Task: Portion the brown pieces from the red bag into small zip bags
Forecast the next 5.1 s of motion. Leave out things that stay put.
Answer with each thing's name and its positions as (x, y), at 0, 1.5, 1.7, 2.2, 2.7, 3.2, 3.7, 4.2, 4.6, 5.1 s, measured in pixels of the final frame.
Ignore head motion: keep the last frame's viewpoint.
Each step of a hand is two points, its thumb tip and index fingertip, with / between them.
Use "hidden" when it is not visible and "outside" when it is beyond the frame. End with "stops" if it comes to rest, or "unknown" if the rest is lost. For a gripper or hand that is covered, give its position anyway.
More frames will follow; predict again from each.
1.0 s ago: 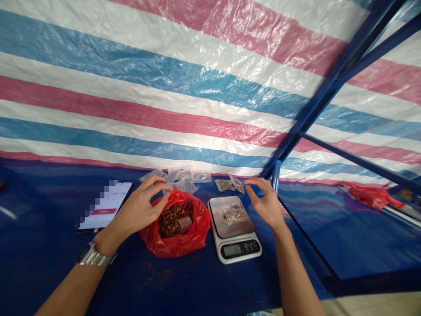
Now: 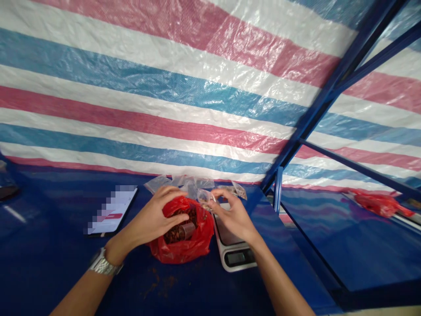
small clear zip bag: (207, 200) (179, 208) (173, 195) (170, 194) (182, 205) (178, 197) (232, 210) (235, 218) stops
small clear plastic measuring cup: (188, 230) (191, 199) (199, 201) (185, 224) (192, 196) (187, 227) stops
left hand: (187, 211)/(188, 197) (186, 212)/(192, 196) (180, 200)/(183, 188) (175, 195)/(177, 185) (184, 212)/(189, 194) (181, 202)/(184, 189) (189, 211)/(190, 187) (183, 205)/(189, 205) (182, 205)/(186, 202) (180, 203)/(184, 202)
right hand: (210, 201)/(209, 199) (198, 203)/(191, 192) (199, 207)/(193, 197) (184, 229)/(178, 223) (199, 202)/(192, 195) (183, 219)/(186, 193) (229, 213)/(226, 201) (245, 183)/(243, 183) (243, 184)/(241, 185) (235, 219)/(230, 202)

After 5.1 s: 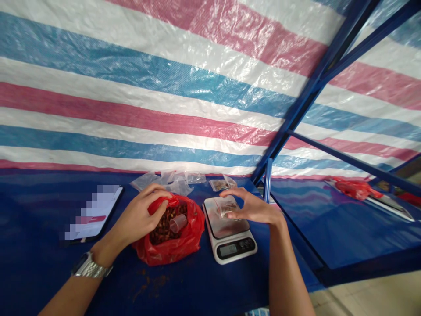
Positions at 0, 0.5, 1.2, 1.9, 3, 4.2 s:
small clear zip bag: (228, 211) (199, 183) (183, 205) (186, 211) (231, 189) (231, 189)
small clear zip bag: hidden hidden hidden hidden (190, 184) (167, 199)
left hand: (168, 200)/(173, 199) (194, 193)/(195, 184) (175, 196)/(181, 201) (178, 199)/(182, 203) (158, 188)/(163, 197) (170, 190)/(170, 191)
right hand: (226, 213)/(221, 196) (199, 191)/(205, 169) (191, 193)/(193, 198) (186, 198)/(188, 205) (189, 188)/(189, 185) (177, 189)/(173, 188)

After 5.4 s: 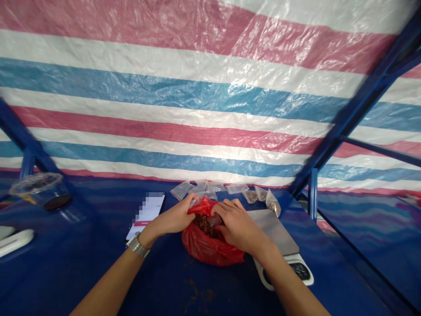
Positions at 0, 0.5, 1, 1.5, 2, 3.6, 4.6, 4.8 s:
small clear zip bag: (193, 203) (190, 194) (187, 185) (205, 199) (205, 201) hidden (194, 201) (195, 200)
small clear plastic measuring cup: (215, 221) (216, 217) (213, 217) (222, 196) (219, 196) (221, 223) (215, 223) (211, 215)
red plastic bag of brown pieces: (211, 235) (216, 229) (219, 235) (219, 235) (219, 235) (219, 235) (216, 229) (218, 229)
left hand: (203, 206)/(202, 196) (200, 202)/(198, 194) (192, 188)/(191, 178) (204, 199)/(212, 189) (217, 207)/(216, 192) unknown
right hand: (223, 224)/(215, 220) (218, 222)/(206, 214) (215, 224)/(207, 216) (224, 204)/(219, 189) (220, 202)/(216, 190) (232, 227)/(217, 224) (217, 230)/(205, 224) (216, 224)/(208, 218)

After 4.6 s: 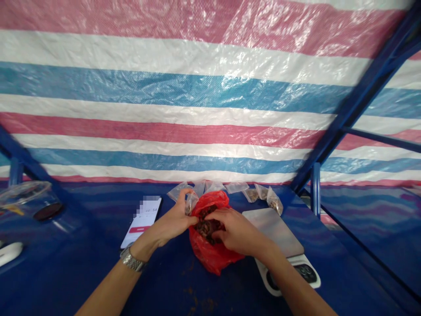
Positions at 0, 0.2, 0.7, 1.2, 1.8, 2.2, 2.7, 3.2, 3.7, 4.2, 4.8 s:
small clear zip bag: (191, 203) (192, 202) (200, 205) (205, 206) (208, 205) (206, 204) (190, 211) (189, 206) (191, 203) (200, 203) (197, 205)
small clear plastic measuring cup: (214, 226) (209, 218) (214, 202) (215, 203) (218, 201) (218, 199) (218, 212) (213, 217) (210, 227) (211, 199) (215, 199)
left hand: (200, 218)/(197, 191) (203, 206)/(200, 197) (206, 211)/(210, 192) (211, 212)/(212, 192) (212, 211)/(214, 194) (212, 210)/(214, 195) (201, 216)/(195, 210) (199, 206)/(197, 202) (200, 204)/(196, 197) (207, 208)/(207, 196) (207, 205)/(203, 199)
right hand: (217, 232)/(204, 227) (215, 226)/(206, 220) (218, 210)/(208, 196) (224, 204)/(211, 199) (225, 207)/(210, 199) (228, 202)/(217, 195) (225, 217)/(214, 211) (222, 221)/(210, 215) (219, 228)/(205, 224) (216, 207)/(210, 196) (224, 207)/(208, 197)

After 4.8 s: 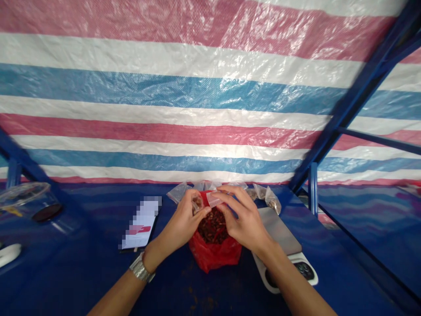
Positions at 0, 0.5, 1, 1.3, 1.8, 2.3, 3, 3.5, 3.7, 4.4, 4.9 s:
small clear zip bag: (197, 205) (189, 219) (191, 216) (189, 215) (193, 207) (201, 213) (190, 199) (201, 208) (213, 203) (267, 227) (267, 227)
small clear plastic measuring cup: (214, 199) (213, 225) (214, 227) (213, 226) (216, 198) (211, 203) (217, 225) stops
left hand: (206, 205)/(202, 199) (201, 226)/(195, 216) (204, 218)/(194, 211) (202, 217)/(192, 212) (206, 210)/(203, 205) (212, 215)/(209, 203) (202, 198)/(199, 194) (203, 206)/(209, 192) (195, 216)/(203, 181) (204, 207)/(207, 193) (200, 203)/(204, 192)
right hand: (223, 207)/(207, 197) (224, 223)/(204, 222) (228, 227)/(206, 227) (226, 227)/(208, 224) (222, 202)/(213, 190) (220, 209)/(208, 194) (217, 224)/(206, 207) (203, 221)/(201, 204) (220, 212)/(216, 198) (341, 251)/(341, 243) (332, 247)/(331, 237)

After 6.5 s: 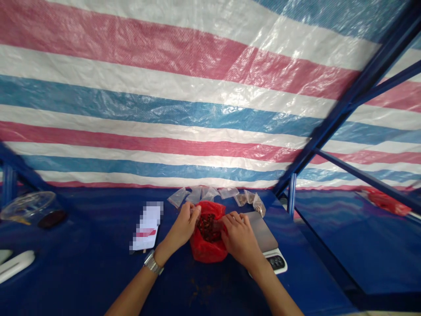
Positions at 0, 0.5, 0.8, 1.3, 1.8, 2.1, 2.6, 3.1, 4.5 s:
small clear zip bag: (196, 215) (194, 219) (193, 217) (198, 212) (201, 215) (197, 206) (192, 225) (200, 215) (241, 208)
small clear plastic measuring cup: (219, 226) (217, 219) (211, 224) (216, 210) (211, 206) (218, 208) (212, 226) (213, 206) (210, 223)
left hand: (199, 205)/(196, 212) (197, 202)/(194, 211) (192, 198)/(192, 209) (206, 215)/(201, 203) (209, 221)/(206, 204) (203, 209)/(202, 201) (202, 209)/(199, 216) (207, 218)/(207, 208) (211, 225)/(202, 194)
right hand: (224, 228)/(219, 224) (217, 223)/(212, 218) (213, 225)/(205, 223) (218, 216)/(215, 209) (219, 214)/(209, 202) (220, 214)/(214, 206) (216, 228)/(207, 225) (218, 211)/(212, 203) (240, 213)/(236, 204)

